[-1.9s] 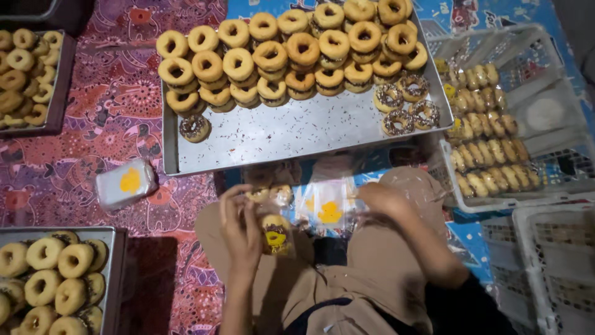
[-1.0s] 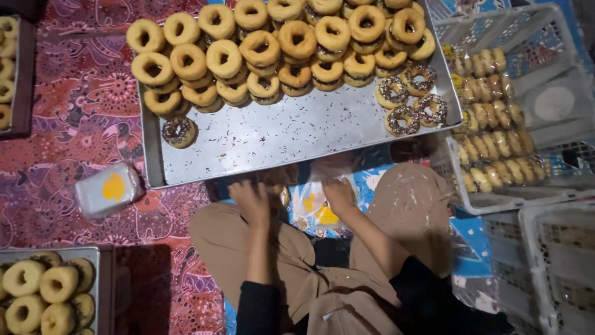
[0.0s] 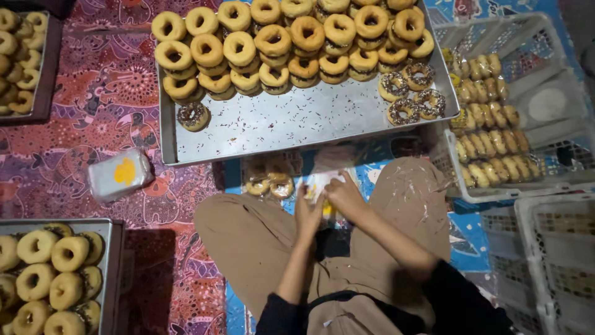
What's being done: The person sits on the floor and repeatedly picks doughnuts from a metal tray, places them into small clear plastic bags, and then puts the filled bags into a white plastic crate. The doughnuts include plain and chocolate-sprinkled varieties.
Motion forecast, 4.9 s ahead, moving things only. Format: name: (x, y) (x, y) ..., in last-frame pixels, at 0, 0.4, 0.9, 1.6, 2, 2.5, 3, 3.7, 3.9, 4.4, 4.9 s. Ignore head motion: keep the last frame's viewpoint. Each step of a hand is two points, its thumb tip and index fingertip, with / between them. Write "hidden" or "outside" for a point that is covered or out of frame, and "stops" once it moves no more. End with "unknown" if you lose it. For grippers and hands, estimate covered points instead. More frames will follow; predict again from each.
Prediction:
chocolate-sprinkled doughnut: (193, 116) (193, 116) (188, 106) (311, 192) (365, 240) (312, 232) (276, 227) (288, 184) (288, 184) hidden hidden
chocolate-sprinkled doughnut: (403, 112) (403, 112) (403, 112) (403, 112) (403, 112) (403, 112) (403, 112) (403, 112) (403, 112) (406, 113) (337, 196)
clear plastic bag with yellow logo: (323, 194) (281, 166) (169, 173) (288, 183) (367, 243) (314, 232) (276, 227) (288, 184) (288, 184) hidden hidden
clear plastic bag with yellow logo: hidden hidden hidden hidden hidden (337, 197) (337, 197) (342, 191) (361, 177) (281, 173) (281, 171)
left hand: (321, 192)/(314, 184) (248, 191)/(251, 161) (153, 188)/(162, 175) (290, 182)/(270, 160) (334, 213)/(327, 210) (288, 222)/(292, 213) (258, 225)/(256, 232) (342, 189)/(344, 191) (374, 218)/(380, 208) (259, 166)/(264, 161) (253, 167)/(269, 154)
right hand: (327, 199)/(329, 196) (284, 207)/(278, 169) (192, 127)/(202, 93) (312, 191)/(330, 159) (362, 198)/(348, 174) (375, 178)/(371, 167) (283, 229)/(285, 236) (342, 206)/(339, 200) (355, 209)/(352, 194) (389, 123)/(435, 91) (344, 215)/(382, 153)

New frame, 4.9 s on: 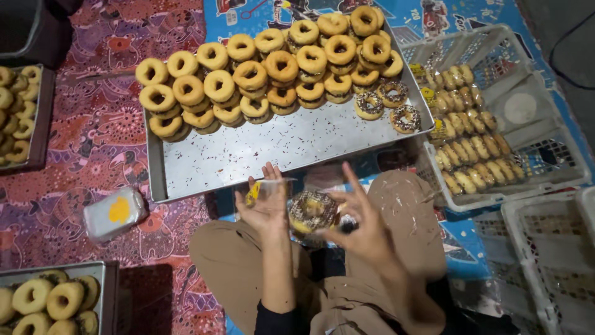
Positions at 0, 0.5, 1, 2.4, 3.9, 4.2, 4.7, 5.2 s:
chocolate-sprinkled doughnut: (312, 212) (277, 200) (318, 229) (241, 217) hidden hidden hidden hidden
clear plastic bag with yellow logo: (262, 193) (273, 200) (318, 229) (241, 217) hidden hidden hidden hidden
bagged doughnut: hidden hidden hidden hidden (454, 158) (438, 155) (445, 148) (445, 148)
bagged doughnut: (247, 210) (247, 210) (247, 210) hidden hidden (245, 215) (257, 210) (357, 221)
left hand: (234, 192)/(249, 177) (266, 195)/(257, 179) (313, 237)/(307, 231) (220, 220)/(216, 222) (251, 201)/(239, 193) (272, 213)/(262, 210) (272, 216)/(269, 201) (341, 223)/(348, 215)
right hand: (321, 230)/(350, 167) (296, 214)/(327, 176) (332, 223)/(317, 189) (255, 213)/(254, 211) (451, 156)/(463, 156) (448, 148)/(459, 143) (479, 178)/(474, 167) (344, 243)/(360, 195)

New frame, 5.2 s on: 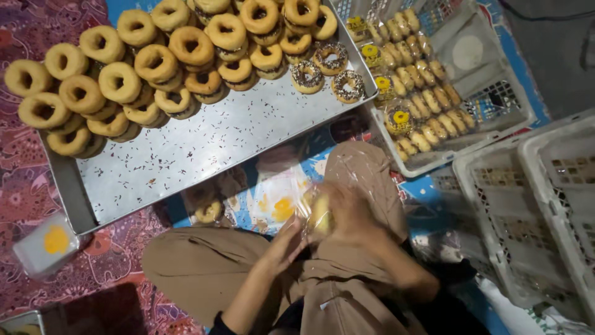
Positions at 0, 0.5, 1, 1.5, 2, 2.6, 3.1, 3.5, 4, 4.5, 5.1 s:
bagged doughnut: (319, 212) (411, 137) (405, 143) stops
bunch of bagged doughnuts: (208, 207) (209, 205) (208, 209) (215, 204) (213, 203) (293, 210) (373, 81) (378, 18) stops
left hand: (302, 218)/(312, 203) (228, 203)/(207, 201) (220, 199)/(204, 210) (221, 204)/(213, 205) (237, 206)/(210, 203) (250, 195)/(289, 184) (282, 172)/(292, 149) (255, 208)/(281, 199) (228, 221)/(223, 216) (273, 204)/(257, 189) (276, 185)/(268, 179)
right hand: (310, 236)/(318, 184) (400, 154)/(421, 131) (413, 156)/(425, 128) (387, 174)/(391, 145) (368, 189)/(367, 166) (297, 230)/(285, 193) (382, 81)/(381, 65) (381, 11)/(392, 20) (366, 97)/(358, 97) (286, 196)/(287, 187) (284, 187)/(282, 185)

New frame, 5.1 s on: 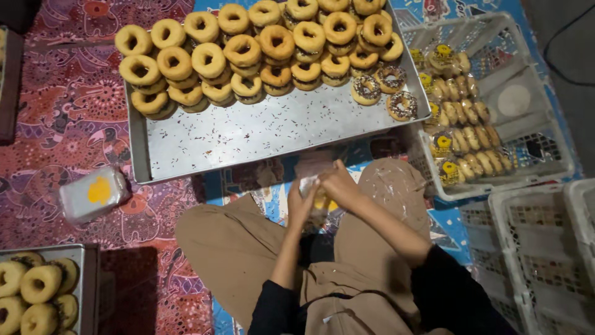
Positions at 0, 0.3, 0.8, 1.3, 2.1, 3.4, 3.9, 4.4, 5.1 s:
chocolate-sprinkled doughnut: (365, 89) (365, 89) (361, 83) (298, 184) (323, 217) (266, 191) (261, 195) stops
chocolate-sprinkled doughnut: (390, 78) (390, 78) (390, 78) (390, 78) (390, 78) (390, 78) (390, 78) (386, 72) (260, 176)
clear plastic bag with yellow logo: (320, 194) (340, 162) (246, 164) (270, 174) (323, 217) (266, 191) (261, 195) stops
clear plastic bag with yellow logo: hidden hidden hidden hidden hidden (319, 195) (351, 147) (258, 159) (256, 181)
left hand: (316, 184)/(308, 178) (336, 198)/(326, 179) (220, 164)/(235, 159) (247, 173)/(258, 158) (313, 226)/(307, 227) (261, 189)/(250, 191) (318, 188)/(318, 167) (226, 165)/(236, 159) (259, 171)/(253, 151)
right hand: (321, 188)/(319, 186) (320, 192)/(329, 161) (349, 93)/(376, 69) (301, 201)/(337, 154) (329, 223)/(322, 207) (326, 190)/(325, 185) (321, 197)/(323, 163) (372, 78)/(398, 57) (288, 194)/(304, 147)

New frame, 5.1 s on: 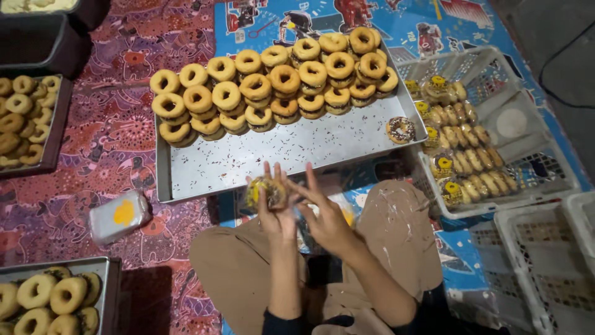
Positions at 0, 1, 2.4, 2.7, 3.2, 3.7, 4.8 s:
chocolate-sprinkled doughnut: (268, 195) (288, 245) (263, 230) (277, 212) (268, 218) stops
chocolate-sprinkled doughnut: (401, 130) (401, 130) (401, 130) (401, 130) (401, 130) (401, 130) (337, 141)
clear plastic bag with yellow logo: (262, 195) (288, 245) (263, 230) (277, 212) (268, 218) stops
clear plastic bag with yellow logo: hidden hidden (327, 226) (331, 225) (328, 219) (331, 195) (277, 183)
left hand: (267, 191)/(263, 174) (290, 260)/(291, 249) (251, 235)/(248, 239) (282, 212)/(272, 205) (318, 208)/(312, 202) (321, 205)/(314, 190) (251, 180)/(266, 171)
right hand: (292, 212)/(307, 168) (343, 213)/(345, 214) (324, 220)/(321, 214) (327, 215)/(325, 207) (326, 212)/(326, 210) (328, 233)/(326, 205) (341, 164)/(364, 117)

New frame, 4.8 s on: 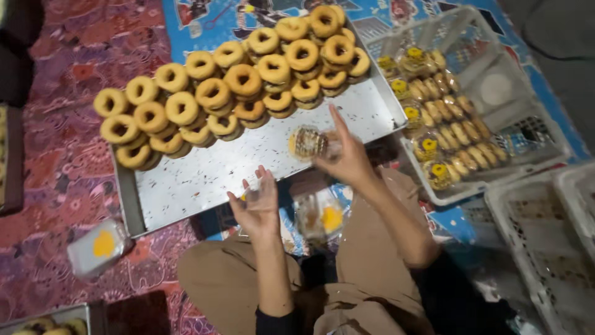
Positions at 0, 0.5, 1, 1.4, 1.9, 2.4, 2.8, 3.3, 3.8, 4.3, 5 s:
chocolate-sprinkled doughnut: (309, 143) (272, 228) (226, 256) (321, 307) (302, 292) (262, 296) (237, 260) (248, 222) (249, 224) (249, 224) hidden
golden doughnut with one sprinkled side: (337, 49) (337, 49) (337, 49) (337, 49) (337, 49) (337, 49) (337, 49) (337, 49) (337, 49) (325, 54) (272, 232)
clear plastic bag with yellow logo: (255, 194) (249, 224) (223, 252) (321, 302) (303, 284) (262, 292) (237, 259) (248, 222) (249, 224) (249, 224) hidden
clear plastic bag with yellow logo: hidden hidden hidden hidden hidden (324, 224) (324, 224) (318, 221) (327, 192) (215, 233) (225, 247)
left hand: (227, 194)/(243, 181) (231, 222)/(243, 202) (240, 238)/(232, 204) (291, 256)/(294, 249) (303, 299)/(292, 300) (243, 289)/(244, 282) (221, 257)/(214, 254) (235, 220)/(222, 219) (351, 238)/(349, 217) (198, 232)/(209, 225) (227, 217)/(229, 195)
right hand: (319, 164)/(336, 111) (289, 231)/(314, 186) (276, 259)/(277, 212) (319, 265)/(294, 240) (315, 300)/(306, 295) (335, 212)/(327, 198) (248, 250)/(246, 251) (317, 206)/(317, 204) (334, 224)/(329, 215) (312, 53)/(342, 42) (281, 239)/(289, 208)

